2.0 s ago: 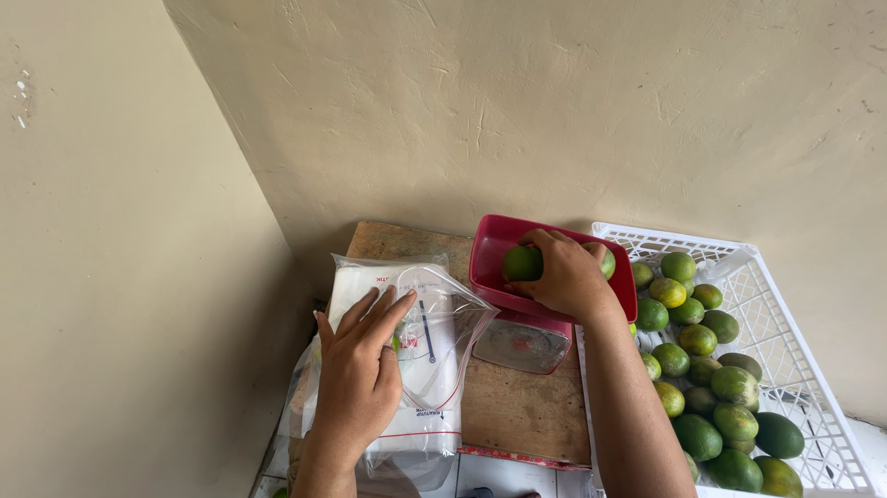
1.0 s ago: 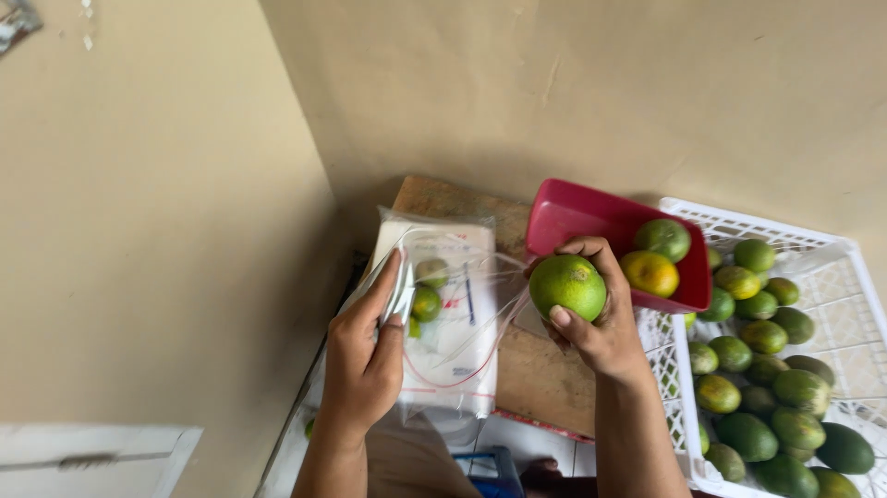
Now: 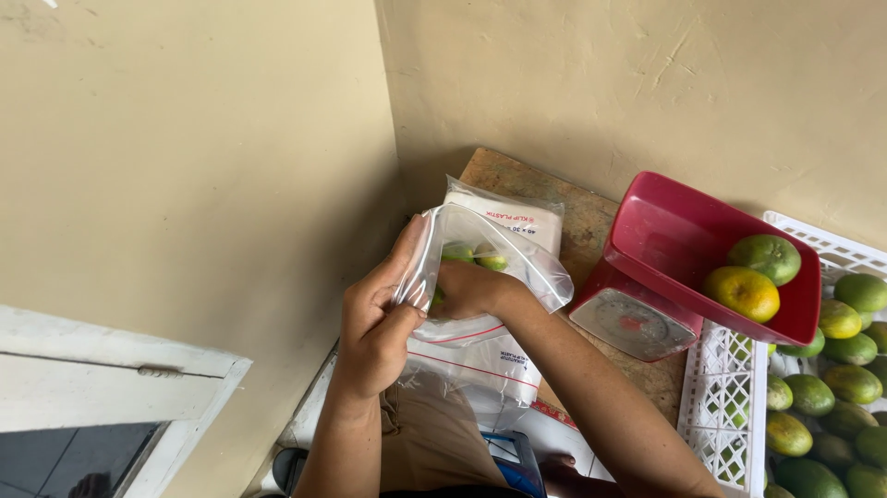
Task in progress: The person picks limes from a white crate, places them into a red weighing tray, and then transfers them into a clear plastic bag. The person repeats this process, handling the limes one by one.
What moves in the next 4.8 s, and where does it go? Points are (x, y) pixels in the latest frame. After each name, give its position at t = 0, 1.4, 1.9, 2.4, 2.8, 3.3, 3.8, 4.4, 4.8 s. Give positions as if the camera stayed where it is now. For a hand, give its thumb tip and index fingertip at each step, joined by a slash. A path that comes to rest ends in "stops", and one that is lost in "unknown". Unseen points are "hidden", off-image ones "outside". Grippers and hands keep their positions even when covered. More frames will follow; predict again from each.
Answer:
clear zip bag: (481, 277) (572, 272) (587, 298) (620, 296) (622, 296) (616, 297) (614, 296) (594, 297) (580, 297)
orange-and-green lime: (741, 293) (741, 293) (741, 293) (741, 293) (749, 287) (783, 274) (791, 316) (754, 320) (710, 296)
left hand: (419, 316)/(425, 218) (503, 314)/(546, 249) (507, 314)/(528, 234) (564, 320)/(574, 233) (569, 317)/(578, 235) (565, 321)/(577, 241) (560, 319)/(574, 236) (519, 323)/(532, 240) (510, 328)/(526, 243)
right hand: (424, 315)/(417, 292) (532, 256)/(551, 192) (597, 320)/(577, 269) (791, 274)/(795, 243) (718, 289)/(773, 278) (742, 285)/(813, 260) (886, 306)/(769, 258) (813, 314)/(751, 260) (693, 307)/(708, 260)

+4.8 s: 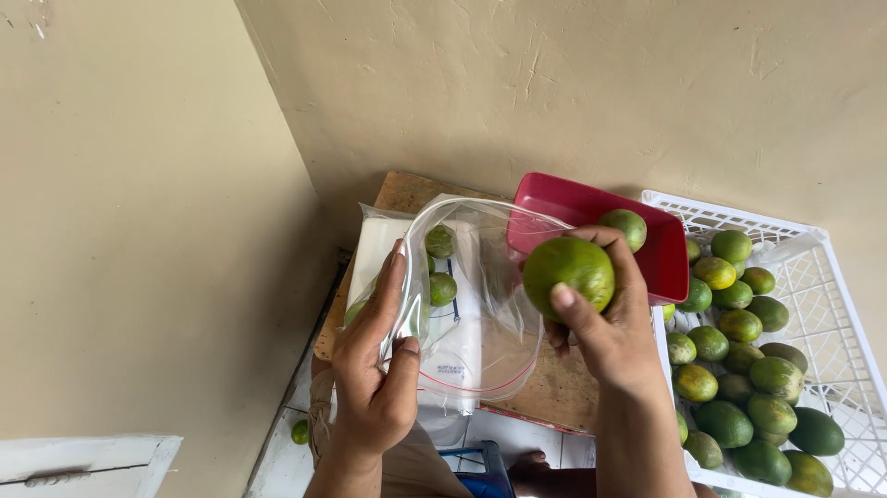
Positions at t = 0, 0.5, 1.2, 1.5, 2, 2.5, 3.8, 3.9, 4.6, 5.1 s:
clear zip bag: (464, 300) (457, 296) (443, 277) (442, 277) (447, 283) (451, 292) (441, 285) stops
orange-and-green lime: (568, 278) (436, 292) hidden hidden hidden (461, 261) stops
dull green lime: (622, 230) (622, 230) (622, 230) (622, 230) (622, 230) (622, 230) (630, 244) (637, 263) (562, 338) (483, 299)
left hand: (405, 344)/(401, 260) (400, 344)/(398, 260) (379, 349)/(377, 261) (385, 347)/(384, 259) (382, 347)/(381, 257) (403, 323)/(404, 257) (614, 398)/(628, 333) (620, 384)/(614, 310) (564, 365)/(546, 297) (451, 392)/(444, 378)
right hand: (558, 291)/(571, 245) (446, 323)/(449, 278) (454, 273)/(457, 270) (457, 273)/(459, 264) (458, 270)/(456, 263) (502, 326)/(481, 275) (616, 275)/(639, 220) (620, 297)/(653, 240) (556, 386)/(559, 294) (483, 341)/(490, 265)

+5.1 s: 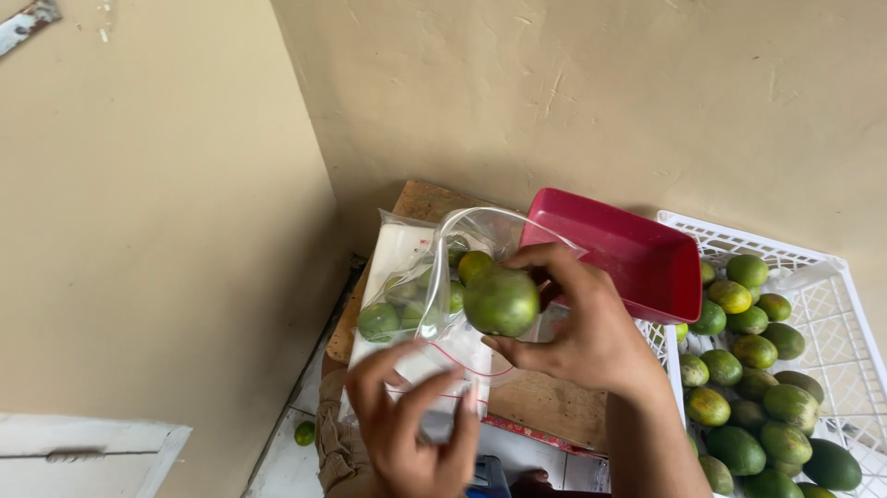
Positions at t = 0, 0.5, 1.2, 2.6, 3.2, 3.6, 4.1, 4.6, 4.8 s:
clear zip bag: (450, 288) (450, 292) (451, 293) (462, 173) (496, 171) (515, 168) stops
green lime: (378, 322) hidden hidden (390, 220) (430, 203) (436, 204) (444, 204) stops
orange-and-green lime: (475, 267) hidden hidden (489, 226) (520, 207) (515, 215) hidden hidden hidden
dull green lime: (500, 300) (434, 284) hidden hidden hidden hidden hidden hidden hidden
left hand: (467, 387)/(460, 373) (403, 331)/(422, 304) (380, 323)/(395, 286) (353, 84)/(357, 81) (420, 106)/(425, 94) (461, 157)/(437, 113) (644, 232)/(650, 206) (806, 363)/(819, 346) (756, 343)/(775, 332)
right hand: (498, 342)/(508, 268) (429, 302)/(439, 276) (431, 269)/(429, 260) (584, 85)/(583, 84) (607, 111)/(608, 107) (601, 155)/(611, 121) (680, 236)/(686, 218) (838, 325)/(841, 315) (807, 339)/(803, 330)

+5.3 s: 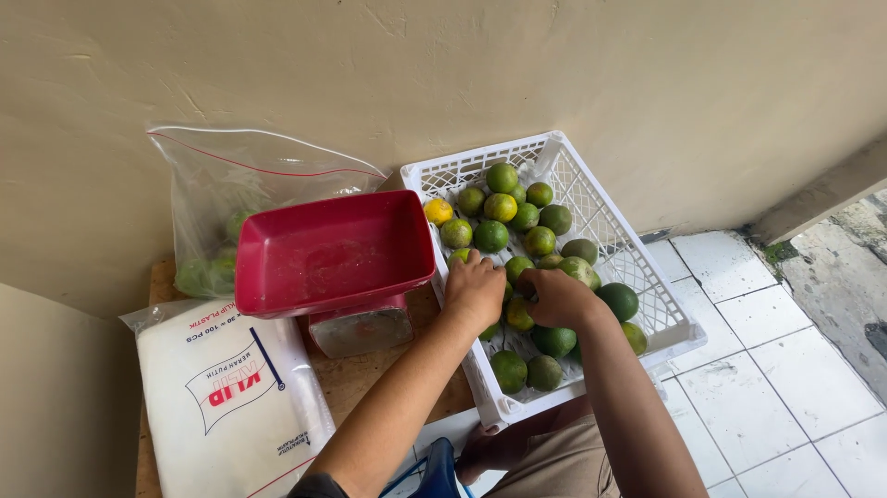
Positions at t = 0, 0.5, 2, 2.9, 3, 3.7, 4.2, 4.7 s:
yellow lime with stem: (520, 314) (515, 311) (537, 271) (535, 273) (535, 275) (531, 286) (530, 288) (534, 280)
left hand: (491, 294)/(495, 278) (488, 298)/(494, 280) (502, 276)/(513, 275) (506, 279)/(512, 273) (505, 278)/(511, 276) (502, 279)/(509, 288) (497, 282)/(508, 292) (508, 280)/(509, 285)
right hand: (529, 302)/(518, 286) (516, 332)/(515, 290) (549, 242)/(528, 241) (533, 246)/(536, 261) (537, 244)/(539, 265) (520, 258)/(521, 275) (527, 260)/(522, 276) (536, 250)/(528, 266)

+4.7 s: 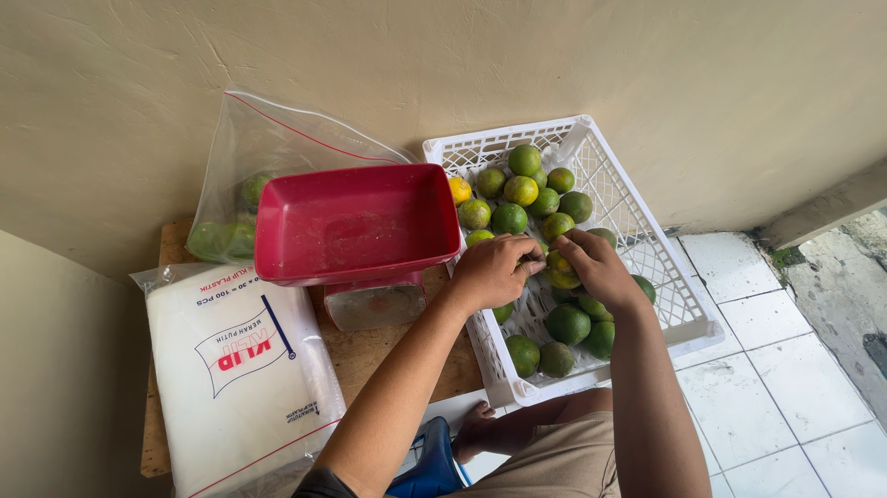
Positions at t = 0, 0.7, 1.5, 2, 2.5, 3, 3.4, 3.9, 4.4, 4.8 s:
yellow lime with stem: (561, 264) (549, 243) (351, 223) (302, 243) (308, 243) (326, 240) (335, 233) stops
left hand: (535, 263)/(535, 268) (543, 247)/(544, 227) (298, 257)/(277, 202) (233, 261)/(248, 230) (244, 270)/(261, 239) (243, 274)/(258, 244) (259, 275)/(269, 247) (431, 289)/(456, 267) (529, 236)/(532, 224) (500, 252)/(495, 242)
right hand: (561, 235)/(549, 251) (574, 250)/(549, 219) (336, 256)/(336, 202) (280, 271)/(281, 227) (287, 270)/(280, 229) (308, 264)/(302, 221) (325, 258)/(318, 215) (449, 219)/(452, 206) (544, 230)/(547, 225) (532, 298)/(520, 257)

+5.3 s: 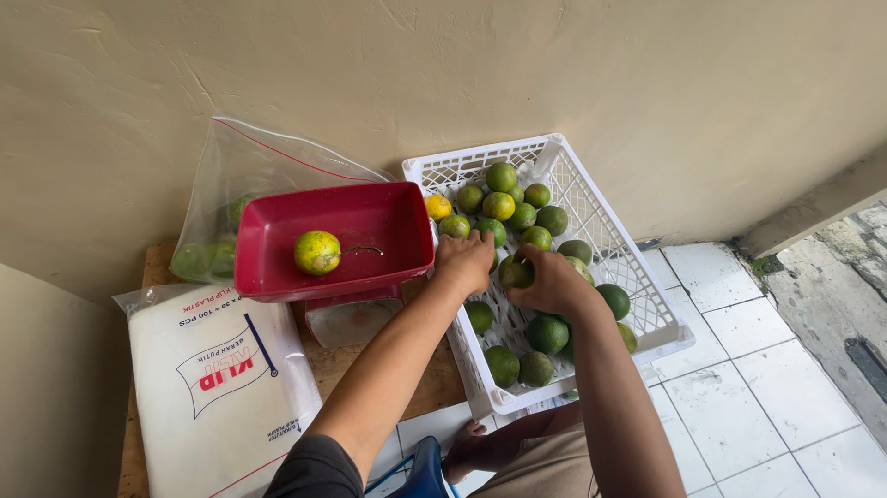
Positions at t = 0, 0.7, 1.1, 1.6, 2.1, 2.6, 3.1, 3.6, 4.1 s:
light green lime: (488, 259) (506, 244) (503, 242) (501, 236) (499, 237) (498, 236) (508, 237) (520, 242) (527, 243)
mottled dark green lime: (516, 273) (549, 257) (544, 254) (543, 237) (549, 233) (550, 256) (516, 305) stops
left hand: (481, 267)/(485, 237) (501, 222)/(511, 225) (517, 231)/(515, 225) (481, 215)/(502, 208) (501, 222)/(501, 227) (486, 215)/(497, 221) (533, 256)/(508, 209) (539, 268)/(519, 213) (540, 262)/(512, 225)
right hand: (503, 297)/(513, 263) (553, 229)/(542, 251) (536, 220)/(541, 222) (528, 248)/(538, 214) (537, 241)/(556, 215) (554, 228)/(530, 237) (516, 282)/(514, 273) (520, 249)/(523, 226) (570, 240)/(532, 222)

